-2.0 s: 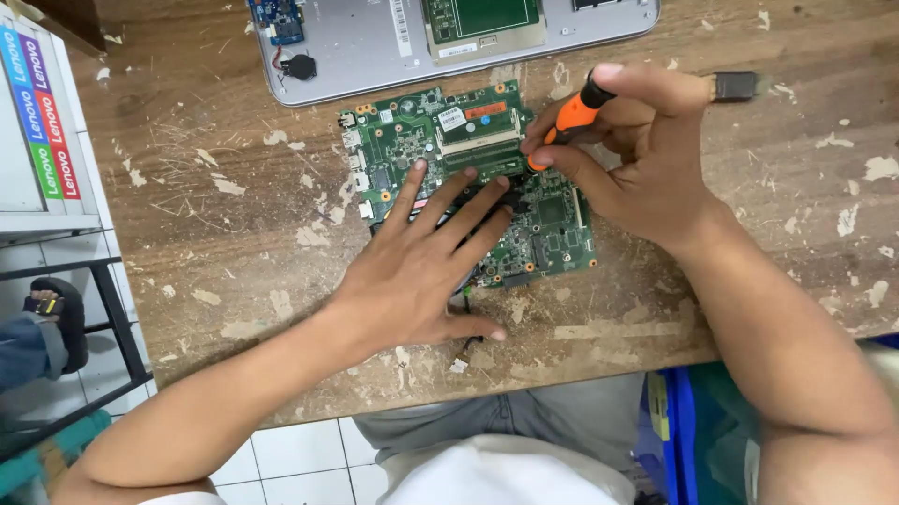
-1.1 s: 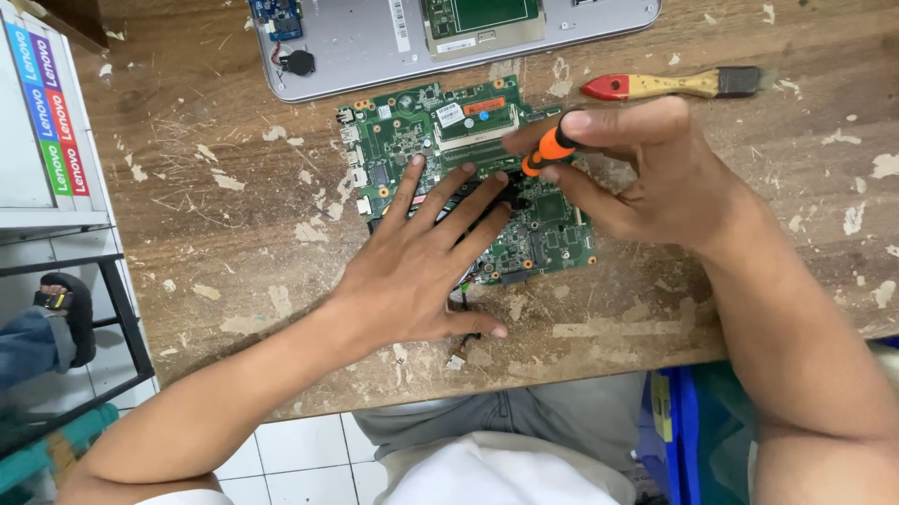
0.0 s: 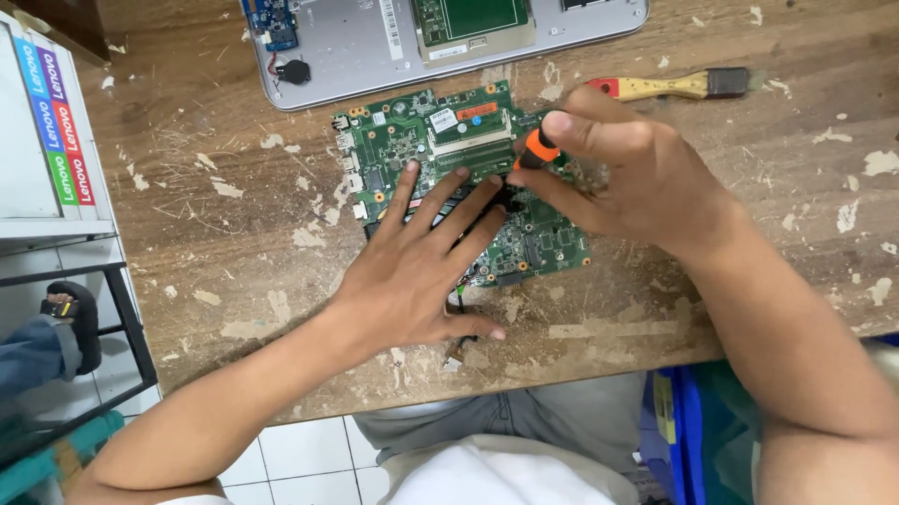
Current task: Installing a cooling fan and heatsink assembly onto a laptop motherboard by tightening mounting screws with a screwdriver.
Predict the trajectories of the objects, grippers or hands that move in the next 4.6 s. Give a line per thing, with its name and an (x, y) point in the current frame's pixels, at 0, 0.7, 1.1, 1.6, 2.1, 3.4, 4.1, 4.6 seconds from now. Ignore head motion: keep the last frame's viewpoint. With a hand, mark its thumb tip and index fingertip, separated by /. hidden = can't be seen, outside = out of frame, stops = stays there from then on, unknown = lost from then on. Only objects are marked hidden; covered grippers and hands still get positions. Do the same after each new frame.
orange and black screwdriver: (538, 147) (539, 141) (522, 159) (528, 154) (532, 148) (525, 154) (540, 140) (529, 159)
left hand: (508, 343)/(504, 210) (508, 342)/(502, 212) (509, 340)/(506, 209) (509, 342)/(505, 211) (510, 342)/(503, 211) (510, 339)/(508, 210) (517, 332)/(507, 213) (510, 232)/(497, 188)
right hand: (527, 181)/(547, 113) (522, 173)/(546, 108) (513, 186)/(531, 139) (527, 178)/(525, 131) (521, 176)/(547, 127) (516, 190)/(529, 119) (519, 175)/(540, 101) (512, 183)/(523, 127)

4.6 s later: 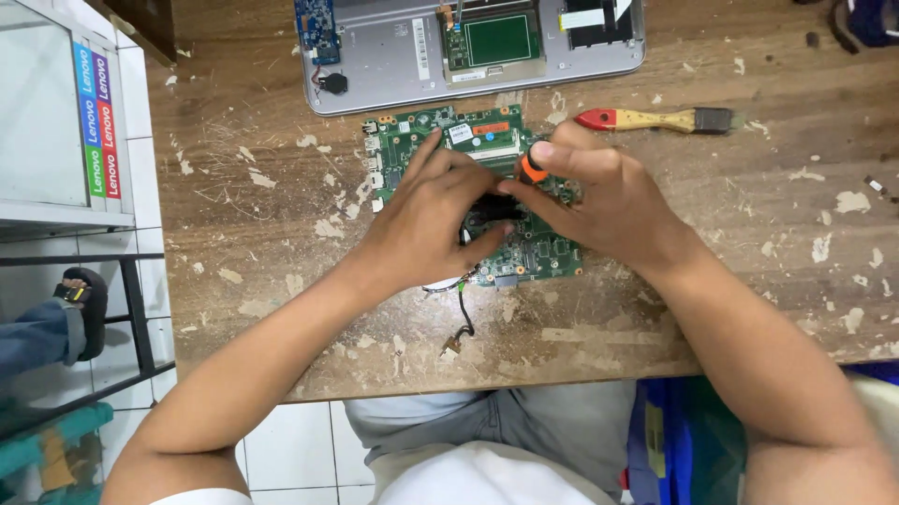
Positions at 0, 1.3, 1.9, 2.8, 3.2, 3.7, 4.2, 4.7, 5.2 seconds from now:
orange and black screwdriver: (532, 168) (542, 170) (542, 144) (538, 151) (535, 148) (542, 151) (531, 142) (538, 139) (539, 157)
left hand: (512, 235)/(503, 194) (554, 203)/(526, 174) (534, 185)/(536, 178) (529, 176)/(545, 134) (530, 170)/(539, 124) (560, 159)/(554, 129) (537, 163)/(534, 117) (530, 147)/(544, 114) (550, 170)/(550, 134)
right hand: (516, 191)/(528, 137) (524, 194)/(563, 158) (534, 170)/(563, 118) (528, 182)/(530, 114) (525, 172)/(530, 142) (532, 159)/(562, 164) (527, 167)/(535, 148) (531, 168)/(527, 159) (526, 169)/(549, 171)

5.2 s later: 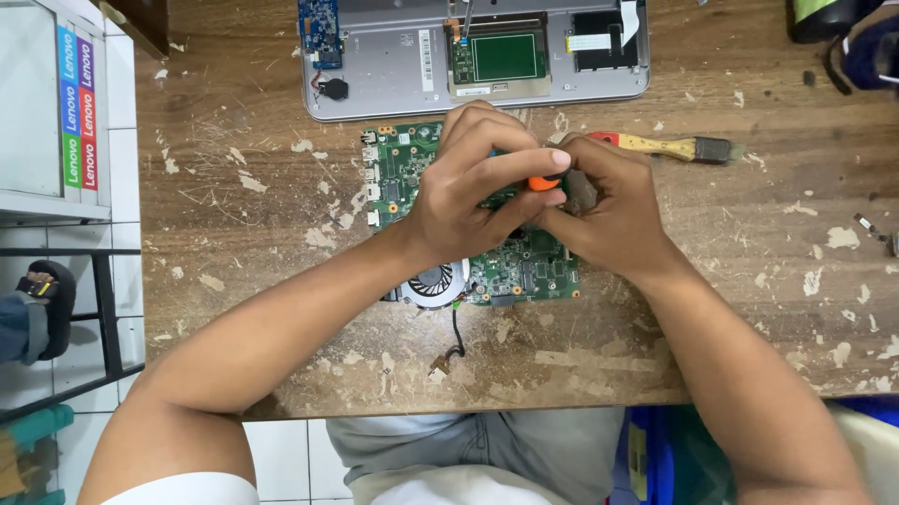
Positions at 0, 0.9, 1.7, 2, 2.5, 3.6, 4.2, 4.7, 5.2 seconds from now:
orange and black screwdriver: (544, 180) (557, 197) (546, 172) (550, 181) (550, 192) (551, 190) (546, 175) (546, 177) (541, 183)
left hand: (556, 194)/(560, 158) (545, 218)/(570, 181) (541, 199)/(558, 148) (541, 209)/(569, 160) (547, 215)/(567, 173) (542, 214)/(566, 170) (533, 189)/(551, 152) (545, 188)/(556, 153) (558, 202)/(552, 158)
right hand: (528, 189)/(552, 193) (516, 201)/(575, 201) (513, 190)/(562, 187) (533, 198)/(526, 177) (524, 200)/(529, 188) (525, 196)/(562, 193) (527, 193)/(524, 182) (525, 196)/(539, 176) (523, 193)/(554, 194)

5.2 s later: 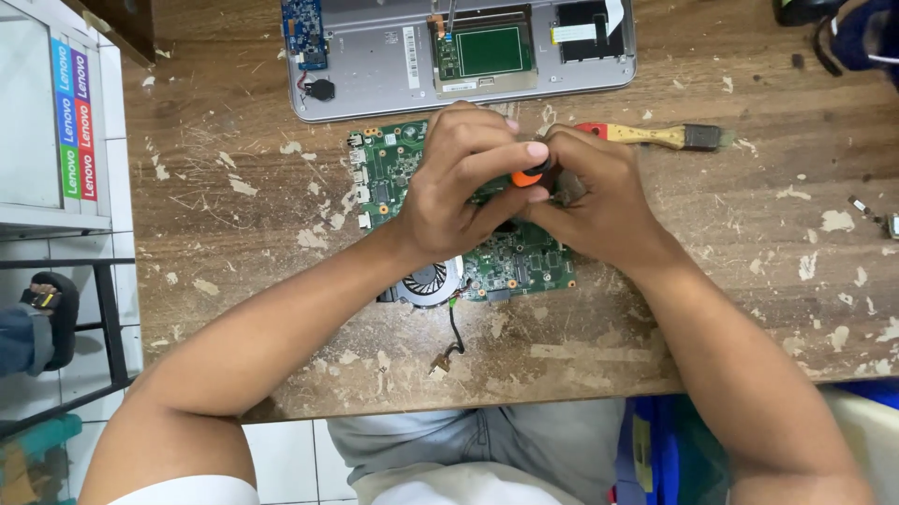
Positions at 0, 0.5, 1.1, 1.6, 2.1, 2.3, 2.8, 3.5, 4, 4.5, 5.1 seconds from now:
orange and black screwdriver: (527, 175) (533, 169) (526, 178) (537, 181) (529, 174) (544, 170) (537, 175) (536, 182) (541, 172) (543, 158) (519, 177)
left hand: (543, 193)/(533, 149) (521, 186)/(542, 142) (542, 206)/(534, 153) (541, 191)/(548, 158) (557, 189)/(542, 153) (552, 187)/(561, 147) (550, 196)/(552, 150) (551, 202)/(552, 157) (544, 185)/(558, 150) (499, 172)/(527, 101) (492, 119)/(504, 138)
right hand: (510, 186)/(541, 186) (508, 187)/(541, 180) (511, 195)/(532, 183) (510, 196)/(518, 183) (515, 183)/(531, 188) (514, 177)/(540, 179) (519, 185)/(541, 187) (514, 188)/(539, 190) (522, 188)/(530, 186) (502, 187)/(535, 178) (489, 203)/(538, 121)

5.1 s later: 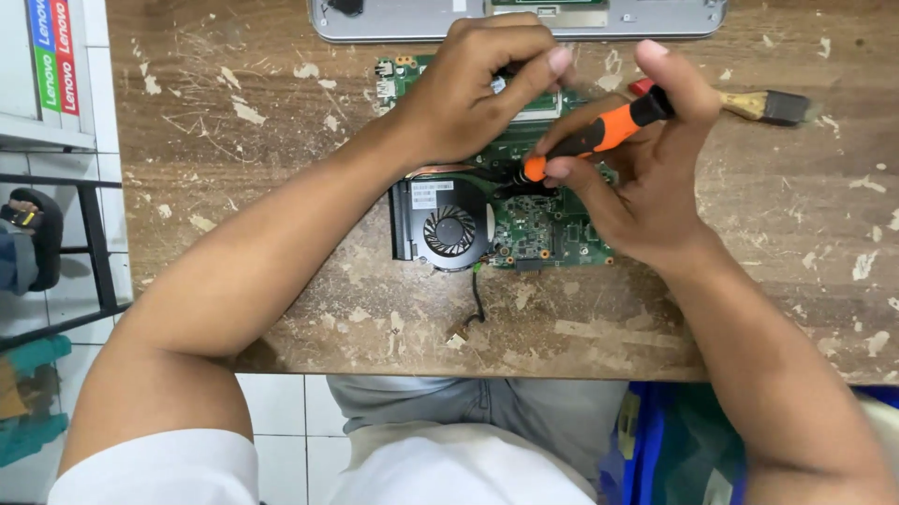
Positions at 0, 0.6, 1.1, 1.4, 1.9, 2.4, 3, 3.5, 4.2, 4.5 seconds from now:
orange and black screwdriver: (597, 133) (571, 155) (528, 177) (523, 173) (518, 181) (519, 177) (508, 192) (513, 186) (520, 184) (505, 193)
left hand: (570, 56)/(572, 84) (567, 77)/(536, 106) (571, 71)/(523, 104) (573, 69)/(518, 100) (573, 70)/(528, 104) (573, 68)/(524, 104) (575, 65)/(516, 98) (568, 67)/(537, 105) (568, 70)/(560, 103) (566, 69)/(549, 107)
right hand: (548, 161)/(643, 61) (538, 183)/(603, 104) (527, 186)/(525, 134) (509, 196)/(525, 146) (487, 195)/(536, 174) (508, 195)/(531, 154) (513, 216)/(525, 192) (500, 211)/(516, 177) (508, 208)/(533, 177) (513, 209)/(510, 184)

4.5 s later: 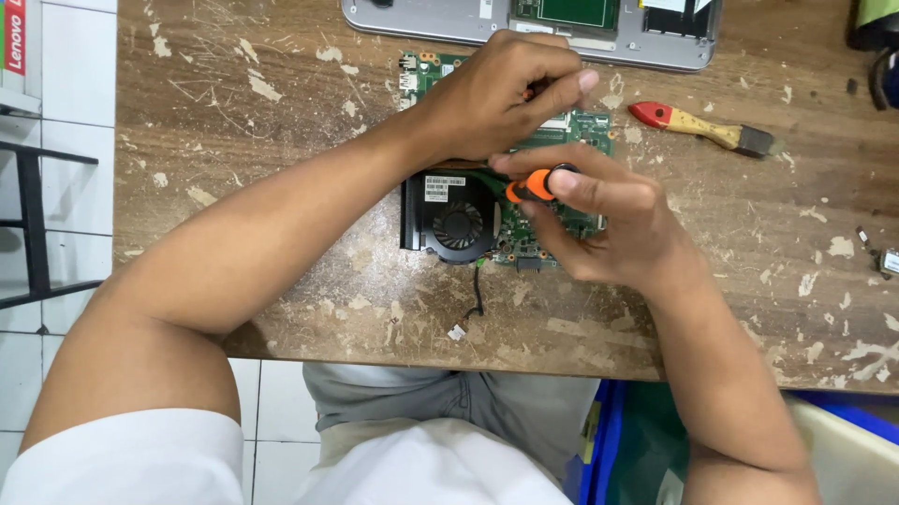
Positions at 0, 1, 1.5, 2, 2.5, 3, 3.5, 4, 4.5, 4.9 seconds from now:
orange and black screwdriver: (535, 187) (552, 178) (540, 183) (538, 184) (545, 170) (536, 173) (529, 173) (566, 153) (559, 164) (557, 165)
left hand: (597, 81)/(568, 116) (601, 83)/(571, 120) (601, 81)/(583, 115) (599, 81)/(582, 114) (600, 84)/(571, 117) (597, 84)/(583, 112) (595, 76)/(595, 102) (589, 168)/(598, 124) (613, 166)/(612, 151) (623, 165)/(616, 163)
right hand: (530, 206)/(556, 175) (527, 203)/(586, 169) (510, 210)/(571, 171) (508, 210)/(563, 175) (522, 202)/(579, 149) (506, 203)/(559, 158) (500, 199)/(548, 154) (512, 174)/(529, 165) (535, 189)/(537, 211) (514, 182)/(524, 197)

